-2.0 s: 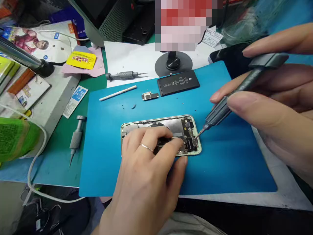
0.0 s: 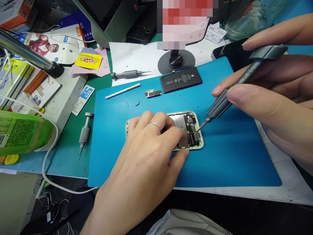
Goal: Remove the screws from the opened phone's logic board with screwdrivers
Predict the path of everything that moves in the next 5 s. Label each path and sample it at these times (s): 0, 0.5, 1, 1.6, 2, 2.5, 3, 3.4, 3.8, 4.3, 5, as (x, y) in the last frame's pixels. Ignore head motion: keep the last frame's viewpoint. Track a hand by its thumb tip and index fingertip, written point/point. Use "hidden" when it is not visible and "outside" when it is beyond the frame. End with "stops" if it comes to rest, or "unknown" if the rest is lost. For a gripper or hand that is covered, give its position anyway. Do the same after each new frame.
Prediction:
left hand: (181, 142)/(183, 141) (186, 136)/(182, 143) (182, 135)/(181, 144) (179, 135)/(183, 143) (182, 136)/(182, 142) (184, 134)/(183, 143) (181, 134)/(182, 142) (182, 145)/(184, 143) (181, 147)/(182, 144) (186, 145)/(188, 142) (187, 145)/(189, 143)

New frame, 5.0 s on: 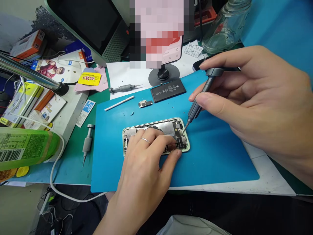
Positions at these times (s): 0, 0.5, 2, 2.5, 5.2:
gray precision screwdriver: (202, 97) (202, 97) (191, 115) (187, 118) (187, 119)
left hand: (174, 147)/(177, 145) (169, 143)/(172, 134) (172, 153)/(174, 144) (170, 150)/(172, 141) (173, 145)/(172, 144)
right hand: (192, 98)/(198, 67) (194, 98)/(199, 67) (188, 119)/(183, 90) (185, 120)/(181, 88) (181, 124)/(177, 92)

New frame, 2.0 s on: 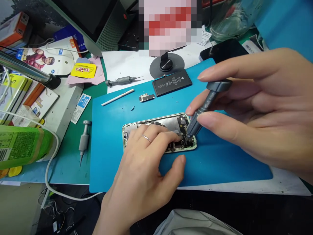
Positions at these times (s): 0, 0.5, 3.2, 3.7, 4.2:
gray precision screwdriver: (204, 110) (198, 113) (200, 114) hidden hidden
left hand: (177, 151)/(180, 142) (175, 148)/(177, 139) (178, 144)/(177, 142) (175, 143)/(181, 140) (176, 143)/(181, 139)
right hand: (200, 114)/(196, 79) (195, 115)/(192, 77) (192, 120)/(189, 81) unknown

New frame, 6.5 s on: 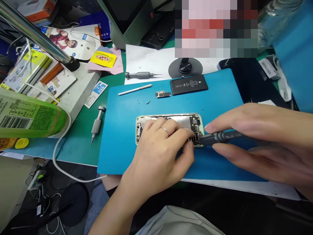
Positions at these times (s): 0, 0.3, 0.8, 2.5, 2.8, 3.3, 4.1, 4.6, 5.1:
gray precision screwdriver: (229, 136) (229, 135) (226, 132) (227, 141) (227, 141) (220, 143) (222, 138) (227, 137) (225, 137)
right hand: (212, 144)/(209, 130) (215, 142)/(208, 127) (210, 139)/(197, 116) (228, 144)/(228, 136) (222, 144)/(231, 130) (221, 151)/(229, 140) (216, 147)/(208, 132) (206, 150)/(203, 132) (215, 146)/(202, 131)

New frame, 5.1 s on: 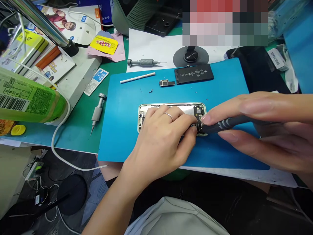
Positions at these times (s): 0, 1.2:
gray precision screwdriver: (234, 121) (275, 60)
right hand: (222, 133)/(211, 116) (274, 53)/(289, 11)

